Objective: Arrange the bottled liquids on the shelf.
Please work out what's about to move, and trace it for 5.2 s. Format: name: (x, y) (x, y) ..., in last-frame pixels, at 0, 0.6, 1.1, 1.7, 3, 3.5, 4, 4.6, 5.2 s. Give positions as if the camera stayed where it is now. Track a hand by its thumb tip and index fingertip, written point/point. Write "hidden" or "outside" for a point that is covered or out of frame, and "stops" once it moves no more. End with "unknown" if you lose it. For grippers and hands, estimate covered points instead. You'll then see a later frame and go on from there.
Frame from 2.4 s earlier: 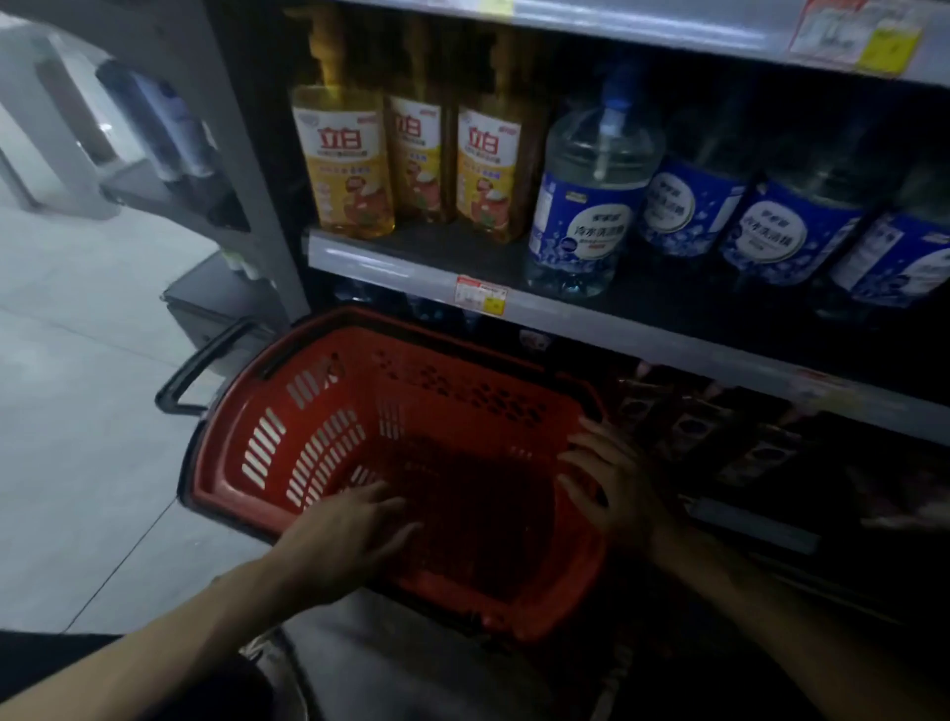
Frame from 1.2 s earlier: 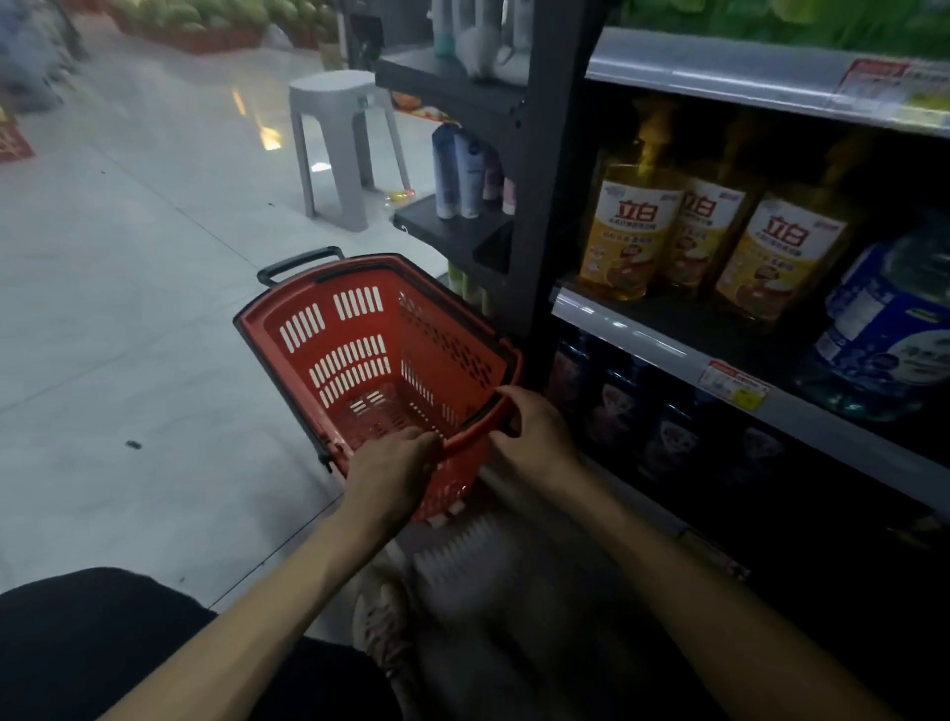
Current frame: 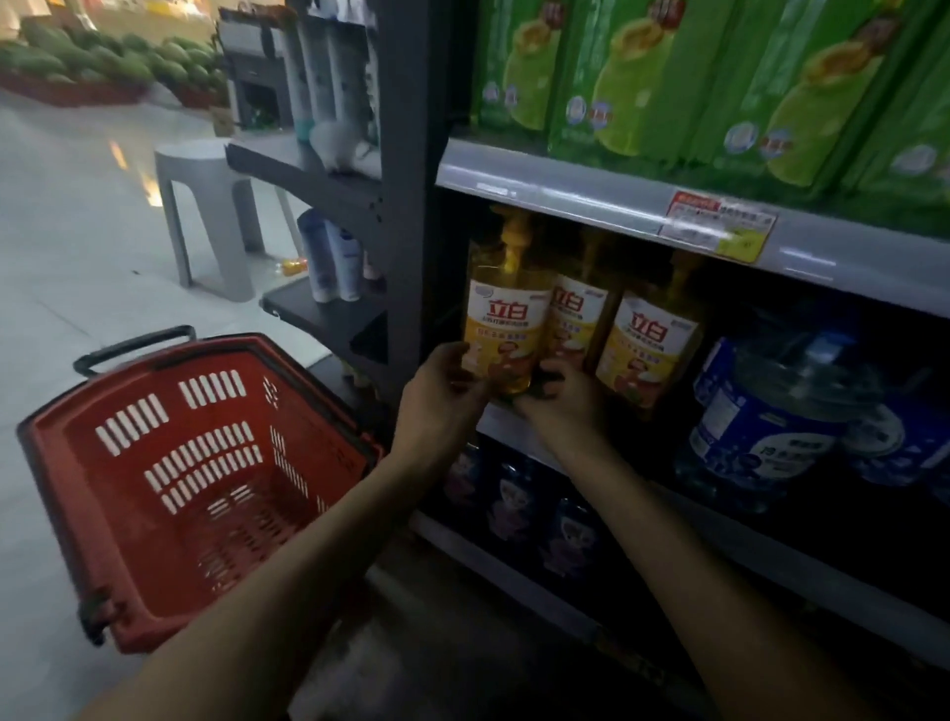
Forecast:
yellow dish soap pump bottle: (506, 320) (506, 314) (531, 340) (584, 407) hidden hidden (676, 468) (566, 411) (515, 316)
left hand: (497, 375)/(475, 345) (486, 344)/(484, 304) (495, 369)/(495, 351) (507, 368)/(517, 360) (610, 355)/(542, 307) (606, 350)/(533, 314) (589, 349)/(520, 307) (558, 395)/(531, 364) (522, 350)/(480, 295)
right hand: (509, 391)/(534, 367) (491, 344)/(538, 311) (495, 367)/(549, 322) (542, 433)/(610, 367) unknown

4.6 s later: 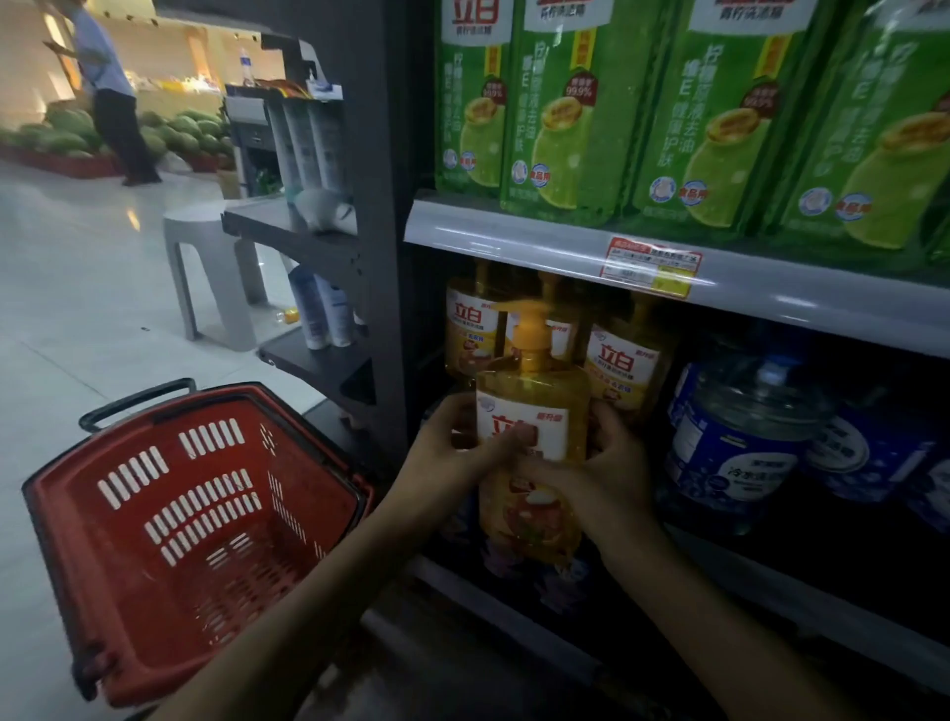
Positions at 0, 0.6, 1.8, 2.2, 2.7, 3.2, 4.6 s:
yellow dish soap pump bottle: (530, 443) (486, 356) (451, 342) stops
left hand: (521, 428)/(500, 399) (494, 386)/(453, 337) (446, 357)/(429, 350) (457, 364)/(446, 345) (461, 373)/(445, 348) (484, 414)/(477, 387) (617, 396)/(610, 366)
right hand: (505, 456)/(549, 397) (481, 384)/(517, 337) (449, 403)/(479, 360) (453, 398)/(481, 354) (459, 397)/(485, 356) (503, 418)/(521, 369) (607, 439)/(636, 386)

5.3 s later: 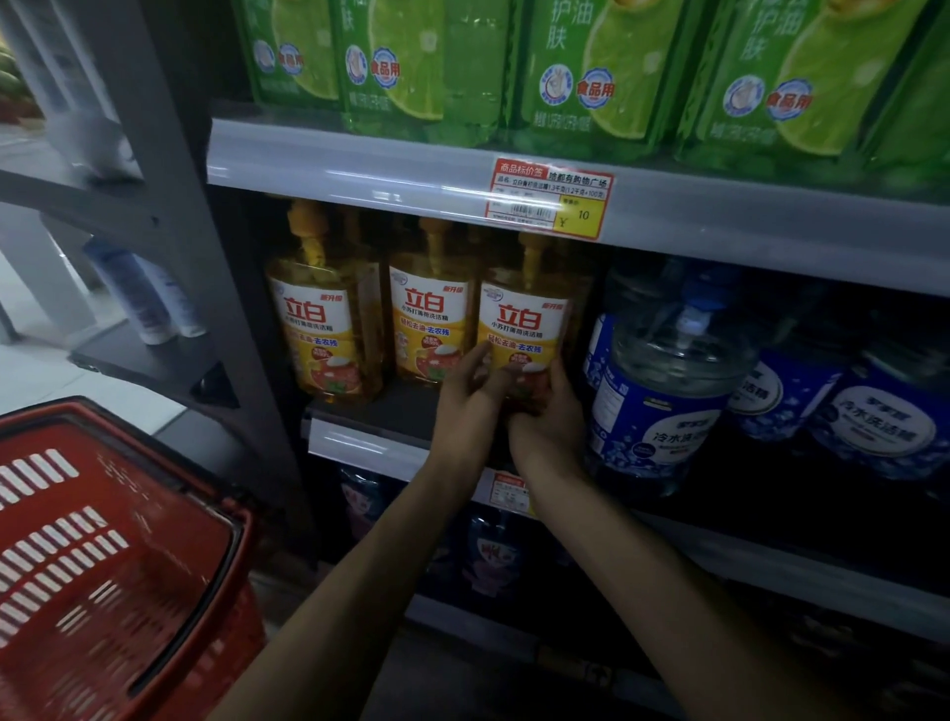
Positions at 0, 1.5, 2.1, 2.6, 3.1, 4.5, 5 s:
left hand: (515, 369)/(504, 339) (457, 358)/(440, 339) (354, 367)/(308, 323) (349, 364)/(303, 320) (368, 395)/(336, 348) (619, 439)/(608, 395) (641, 418)/(618, 394)
right hand: (504, 398)/(528, 344) (497, 414)/(512, 338) (367, 414)/(382, 361) (351, 406)/(363, 346) (380, 405)/(405, 355) (705, 451)/(750, 413) (669, 471)/(685, 411)

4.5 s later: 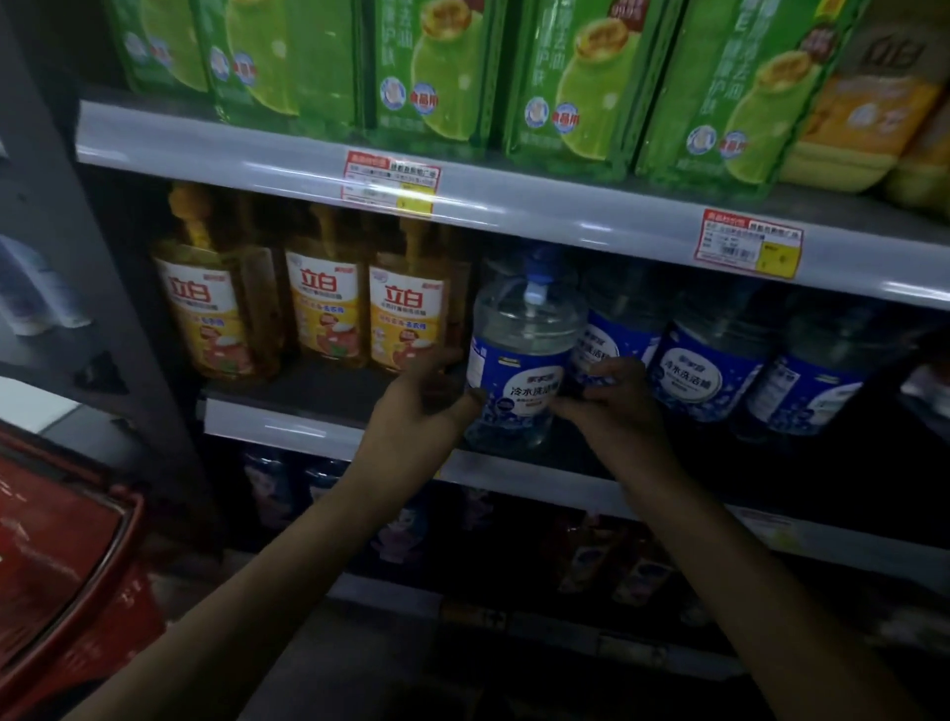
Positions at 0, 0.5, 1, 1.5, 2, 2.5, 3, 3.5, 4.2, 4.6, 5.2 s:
left hand: (475, 389)/(467, 354) (499, 374)/(481, 357) (521, 385)/(485, 350) (525, 412)/(491, 360) (498, 416)/(472, 357) (494, 413)/(472, 372) (500, 396)/(476, 356) (495, 388)/(478, 347) (553, 433)/(527, 391) (579, 418)/(555, 383) (564, 409)/(558, 383)
right hand: (549, 399)/(584, 367) (526, 420)/(542, 372) (509, 416)/(552, 376) (518, 425)/(550, 379) (495, 431)/(534, 385) (493, 439)/(534, 394) (502, 423)/(533, 373) (498, 418)/(542, 379) (602, 390)/(635, 371) (593, 376)/(633, 357) (574, 356)/(626, 354)

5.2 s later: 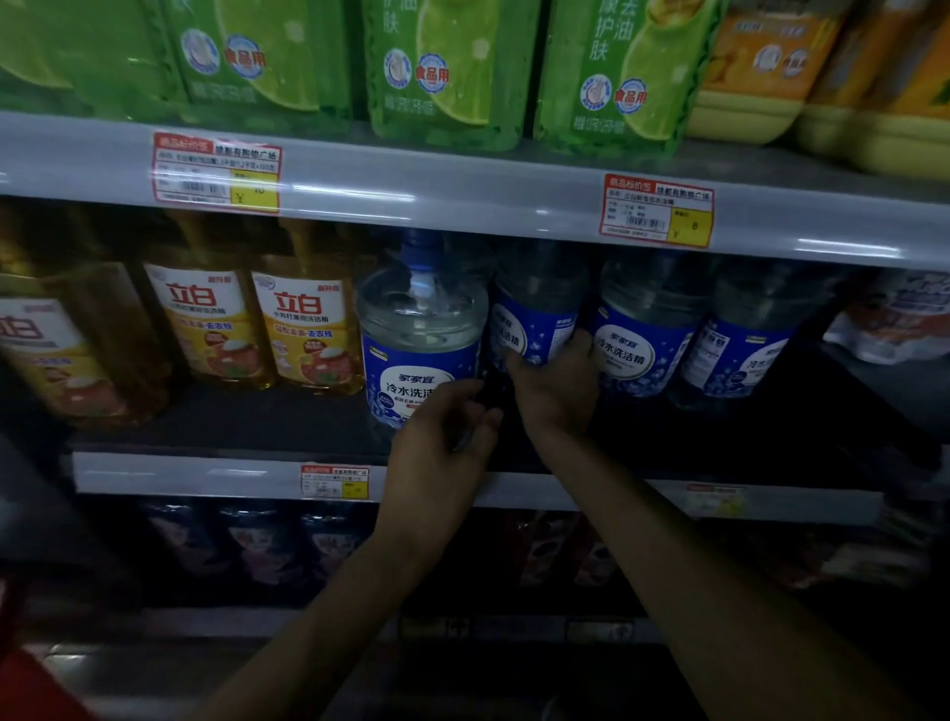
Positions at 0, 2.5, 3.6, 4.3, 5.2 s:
clear pump bottle with blue label: (534, 315) (792, 391) (779, 379) stops
left hand: (490, 412)/(481, 383) (791, 437)/(738, 372) (674, 449)/(651, 387) (575, 442)/(554, 386) (532, 465)/(533, 418)
right hand: (503, 347)/(558, 337) (786, 452)/(824, 381) (717, 466)/(735, 406) (539, 429)/(535, 403) (490, 380)/(549, 331)

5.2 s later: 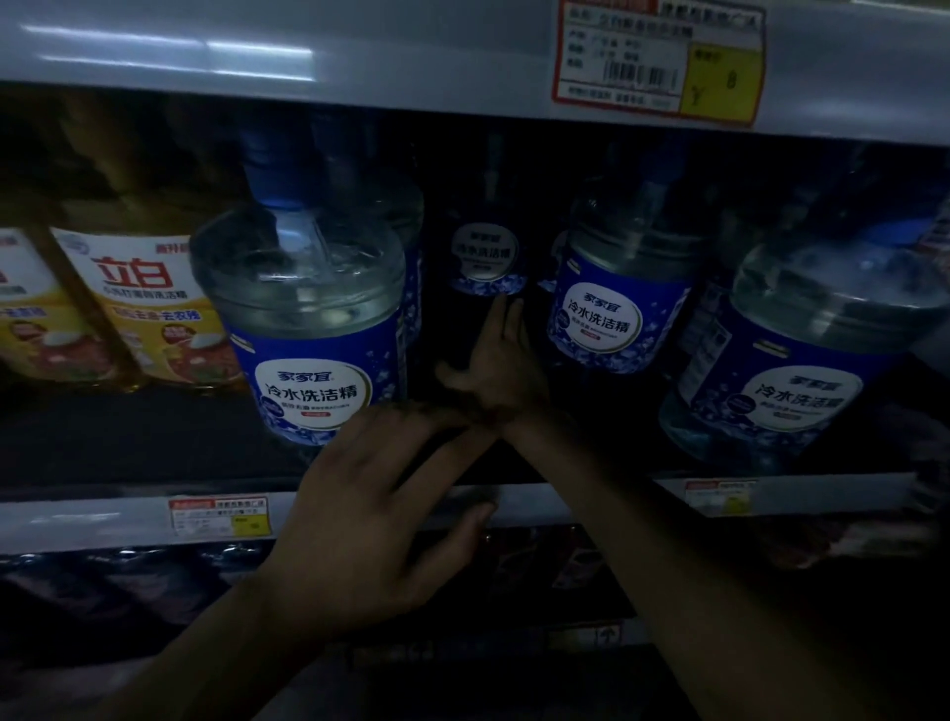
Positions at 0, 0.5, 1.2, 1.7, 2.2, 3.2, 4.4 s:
clear pump bottle with blue label: (809, 357) (809, 357) (809, 357) (809, 357) (809, 357) (809, 357) (789, 346)
left hand: (481, 487)/(482, 419) (494, 504)/(496, 436) (491, 507)/(495, 442) (487, 504)/(489, 436) (484, 498)/(486, 422) (578, 439)/(565, 350) (771, 423)/(725, 338)
right hand: (438, 361)/(510, 295) (464, 359)/(508, 312) (450, 351)/(484, 293) (457, 351)/(476, 290) (463, 357)/(472, 288) (641, 415)/(653, 327) (756, 446)/(801, 367)

